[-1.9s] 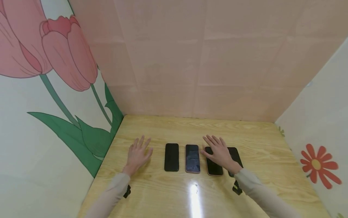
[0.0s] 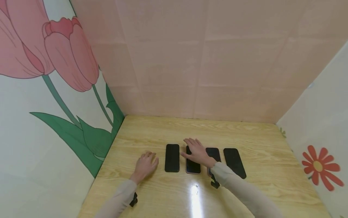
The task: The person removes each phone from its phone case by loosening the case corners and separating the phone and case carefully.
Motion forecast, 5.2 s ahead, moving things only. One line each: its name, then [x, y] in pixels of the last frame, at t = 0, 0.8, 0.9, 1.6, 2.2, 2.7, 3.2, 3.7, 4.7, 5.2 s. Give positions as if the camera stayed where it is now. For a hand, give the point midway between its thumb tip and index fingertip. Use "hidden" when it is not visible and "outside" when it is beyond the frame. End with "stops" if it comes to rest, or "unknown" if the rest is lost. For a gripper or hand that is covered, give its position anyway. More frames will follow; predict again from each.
black-screened smartphone with silver edge: [172, 158] [172, 158] [172, 158] [172, 158] [173, 158] [173, 157] [173, 157] [172, 159] [178, 154] [180, 155]
dark navy phone case: [172, 158] [172, 158] [172, 158] [172, 158] [173, 158] [173, 157] [173, 157] [172, 159] [178, 154] [180, 155]
left hand: [163, 156] [167, 160] [168, 160] [173, 163] [173, 164] [174, 163] [175, 161] [175, 158] [181, 153] [183, 153]
right hand: [189, 147] [183, 150] [183, 151] [182, 154] [182, 152] [182, 147] [182, 146] [181, 149] [189, 139] [191, 139]

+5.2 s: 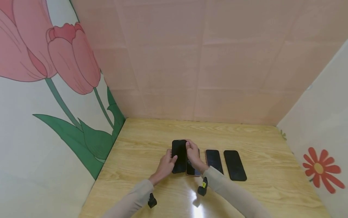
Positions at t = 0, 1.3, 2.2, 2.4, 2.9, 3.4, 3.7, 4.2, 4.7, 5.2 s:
black-screened smartphone with silver edge: [179, 156] [180, 157] [175, 157] [175, 157] [174, 150] [176, 149] [176, 150] [175, 150] [175, 150] [173, 152]
dark navy phone case: [179, 156] [180, 157] [175, 157] [175, 157] [174, 150] [176, 149] [176, 150] [175, 150] [175, 150] [173, 152]
left hand: [182, 154] [181, 156] [177, 156] [178, 155] [177, 150] [179, 149] [179, 150] [177, 150] stops
right hand: [191, 141] [192, 143] [188, 147] [188, 147] [187, 152] [189, 155] [190, 155] [191, 156] [189, 156] [188, 155]

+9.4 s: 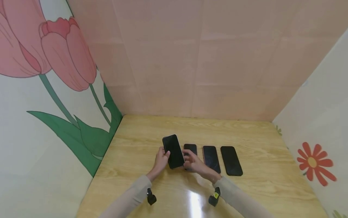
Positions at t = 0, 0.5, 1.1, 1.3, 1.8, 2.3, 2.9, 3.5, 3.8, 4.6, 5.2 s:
black-screened smartphone with silver edge: [174, 151] [176, 151] [178, 151] [177, 150] [178, 149] [178, 145] [178, 136] [178, 133] [177, 134] [175, 133] [174, 133]
dark navy phone case: [172, 152] [167, 154] [166, 154] [165, 154] [164, 153] [163, 154] [165, 157] [167, 160] [166, 162] [168, 163] [170, 163]
left hand: [175, 150] [172, 149] [169, 150] [168, 150] [165, 150] [164, 150] [165, 152] [168, 155] [168, 156] [171, 157] [171, 157]
right hand: [189, 158] [191, 158] [192, 158] [192, 158] [192, 156] [192, 152] [190, 142] [191, 138] [189, 138] [186, 139] [186, 139]

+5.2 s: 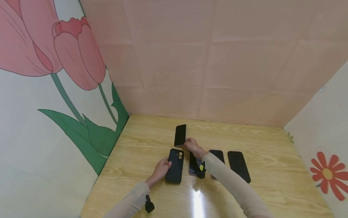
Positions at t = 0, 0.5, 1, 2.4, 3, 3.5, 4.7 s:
right hand: [192, 142] [194, 140] [194, 142] [206, 153] stops

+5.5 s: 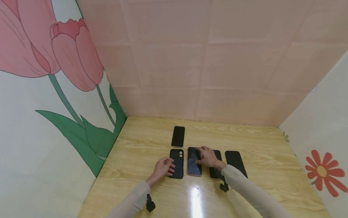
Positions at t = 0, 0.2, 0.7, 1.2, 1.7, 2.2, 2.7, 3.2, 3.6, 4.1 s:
smartphone in a pink case: [194, 162] [194, 162] [194, 162] [195, 162] [194, 161] [195, 161] [195, 162] [191, 163] [189, 161] [187, 161]
left hand: [179, 161] [179, 161] [179, 161] [179, 161] [179, 160] [178, 160] [180, 160] [180, 159] [181, 158] [187, 161]
right hand: [202, 155] [202, 155] [203, 153] [203, 154] [203, 152] [204, 150] [204, 149] [200, 149] [199, 146] [197, 147]

